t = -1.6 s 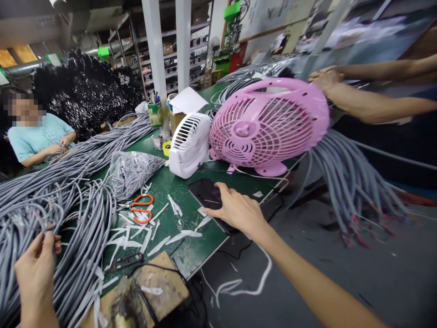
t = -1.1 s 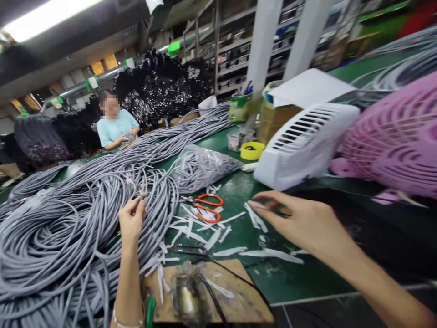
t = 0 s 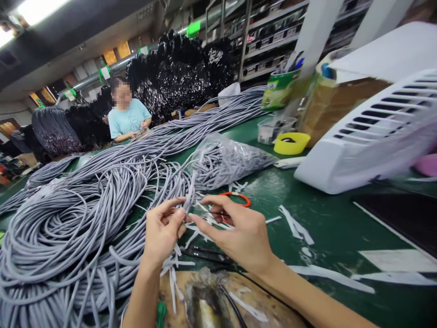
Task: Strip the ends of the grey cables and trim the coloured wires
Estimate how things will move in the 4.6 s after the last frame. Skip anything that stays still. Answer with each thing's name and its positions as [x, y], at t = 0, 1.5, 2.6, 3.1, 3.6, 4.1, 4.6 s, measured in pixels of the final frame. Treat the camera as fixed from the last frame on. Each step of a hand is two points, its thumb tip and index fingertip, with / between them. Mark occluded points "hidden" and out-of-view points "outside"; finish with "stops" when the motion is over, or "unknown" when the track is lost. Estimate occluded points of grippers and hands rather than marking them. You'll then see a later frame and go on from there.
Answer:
grey cable: [186, 208] [172, 199] [173, 215] [183, 209] [188, 213] [179, 213] [199, 210]
thin dark blade: [208, 215] hidden hidden [208, 232] [211, 214] [201, 214] [252, 209]
left hand: [190, 207]/[188, 202] [173, 200]/[172, 191] [171, 197]/[170, 214] [178, 200]/[180, 208] [173, 207]/[177, 213] [168, 200]/[178, 207] [197, 211]/[199, 221]
right hand: [193, 211]/[201, 206] [231, 254]/[227, 259] [221, 184]/[222, 190] [193, 215]/[183, 213] [204, 196]/[197, 199] [185, 218]/[177, 207] [213, 195]/[202, 199]

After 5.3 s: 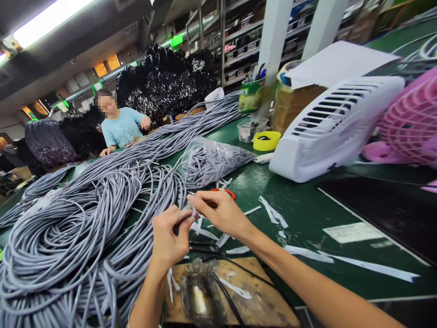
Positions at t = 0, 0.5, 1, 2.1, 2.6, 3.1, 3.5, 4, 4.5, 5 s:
grey cable: [190, 210] [194, 215] [187, 209] [187, 209] [177, 209] [182, 211] [181, 208] [184, 209] [186, 211] [183, 209]
thin dark blade: [208, 204] [209, 202] [206, 205] [204, 208] [199, 200] [199, 202] [198, 205] [208, 207] [214, 202] [209, 215]
left hand: [191, 217]/[202, 221] [184, 219]/[196, 214] [183, 209]/[191, 217] [183, 211]/[188, 213] [175, 209]/[179, 207] [179, 213]/[185, 210] [177, 208]/[184, 211] [179, 208]/[187, 219] [182, 210]/[188, 215] [179, 211]/[184, 211]
right hand: [186, 199]/[202, 218] [186, 198]/[207, 214] [187, 206]/[189, 211] [192, 205]/[189, 210] [195, 198]/[196, 202] [196, 197]/[196, 203] [195, 209]/[196, 219] [193, 204]/[191, 211] [197, 202]/[198, 212] [185, 205]/[190, 216]

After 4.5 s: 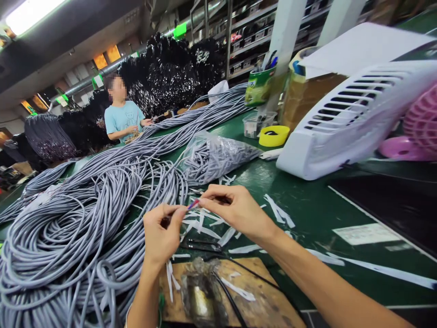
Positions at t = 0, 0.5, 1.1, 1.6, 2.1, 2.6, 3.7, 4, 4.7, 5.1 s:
grey cable: [187, 209] [184, 207] [192, 230] [182, 212] [179, 208] [174, 221] [177, 215] [176, 203] [170, 202] [182, 207]
black snips: [202, 246] [202, 246] [202, 246] [202, 246] [202, 246] hidden [211, 197] [202, 216] [195, 240] [195, 240]
thin dark blade: [217, 200] [211, 214] [204, 219] hidden hidden hidden hidden hidden hidden hidden
left hand: [183, 208]/[189, 213] [180, 209]/[185, 208] [193, 240]/[198, 247] [179, 211]/[188, 215] [173, 208]/[182, 209] [164, 211]/[173, 215] [175, 212]/[182, 208] [173, 205]/[173, 209] [168, 203]/[175, 209] [183, 209]/[188, 212]
right hand: [199, 200]/[200, 210] [186, 203]/[191, 214] [191, 215]/[209, 221] [190, 210]/[210, 226] [192, 216]/[203, 221] [203, 233]/[194, 237] [193, 194]/[190, 196] [194, 223]/[198, 222] [200, 198]/[194, 201] [181, 200]/[193, 218]

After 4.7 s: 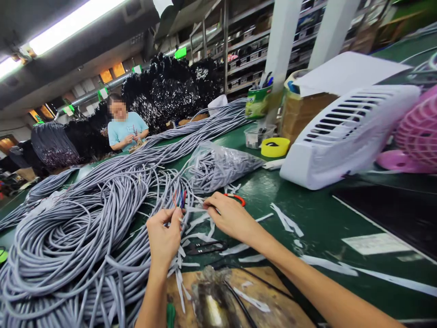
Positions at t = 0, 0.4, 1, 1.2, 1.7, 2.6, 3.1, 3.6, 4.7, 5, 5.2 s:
orange-handled scissors: [231, 200] [231, 200] [231, 200] [231, 200] [224, 211] [231, 178] [224, 180] [217, 211] [223, 215] [218, 222] [219, 222]
grey cable: [180, 209] [193, 213] [197, 215] [192, 214] [180, 208] [186, 212] [187, 214] [188, 220] [192, 213] [190, 212] [191, 217]
left hand: [178, 209]/[186, 215] [195, 215]/[199, 219] [204, 224]/[197, 217] [197, 222]/[193, 220] [183, 218]/[182, 210] [186, 218]/[187, 214] [186, 220]/[188, 216] [202, 226]/[186, 225] [193, 213]/[186, 211] [195, 213]/[187, 213] [198, 216]/[188, 219]
right hand: [209, 206]/[202, 209] [193, 206]/[205, 225] [199, 207]/[202, 219] [197, 206]/[197, 208] [217, 202]/[218, 198] [227, 186]/[219, 178] [208, 190]/[220, 176] [192, 219]/[201, 206] [193, 215]/[209, 209] [190, 222]/[202, 216] [191, 219]/[208, 215]

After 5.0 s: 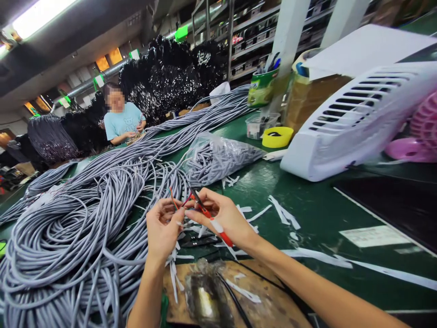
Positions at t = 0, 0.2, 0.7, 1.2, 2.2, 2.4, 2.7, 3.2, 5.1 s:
orange-handled scissors: [210, 217] [211, 216] [213, 212] [210, 212] [205, 224] [220, 194] [209, 204] [221, 208] [232, 204]
grey cable: [182, 207] [184, 212] [172, 214] [169, 204] [171, 207] [168, 222] outside hidden hidden
left hand: [187, 208]/[180, 208] [191, 210]/[181, 213] [177, 209]/[176, 214] [168, 206]/[167, 207] [174, 209]/[171, 200] [169, 228]/[170, 229] outside outside [120, 229]/[125, 228]
right hand: [182, 216]/[195, 210] [183, 214]/[201, 209] [186, 211]/[206, 204] [183, 205]/[201, 206] [188, 209]/[214, 224] [199, 190]/[222, 207] [192, 199]/[212, 211] [220, 206]/[221, 204] [197, 204]/[195, 205]

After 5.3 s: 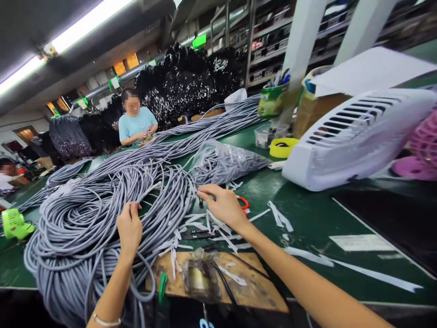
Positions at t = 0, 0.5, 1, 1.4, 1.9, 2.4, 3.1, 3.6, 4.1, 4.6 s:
grey cable: [143, 200] [169, 205] [173, 199] [188, 208] [184, 202] [185, 201] [186, 202] [184, 203] [185, 203] [187, 206]
thin dark blade: [208, 196] [201, 214] [207, 205] [212, 197] [201, 203] [203, 210] stops
left hand: [137, 204]/[144, 210] [161, 208]/[166, 205] [172, 200]/[178, 205] [184, 212]/[189, 220] [180, 208]/[188, 203] [180, 208]/[187, 202] [181, 208]/[190, 204] [180, 209]/[185, 205] stops
right hand: [201, 192]/[196, 195] [194, 219]/[193, 219] [202, 207]/[198, 211] [191, 194]/[195, 204] [188, 199]/[190, 206] [191, 205]/[190, 213] stops

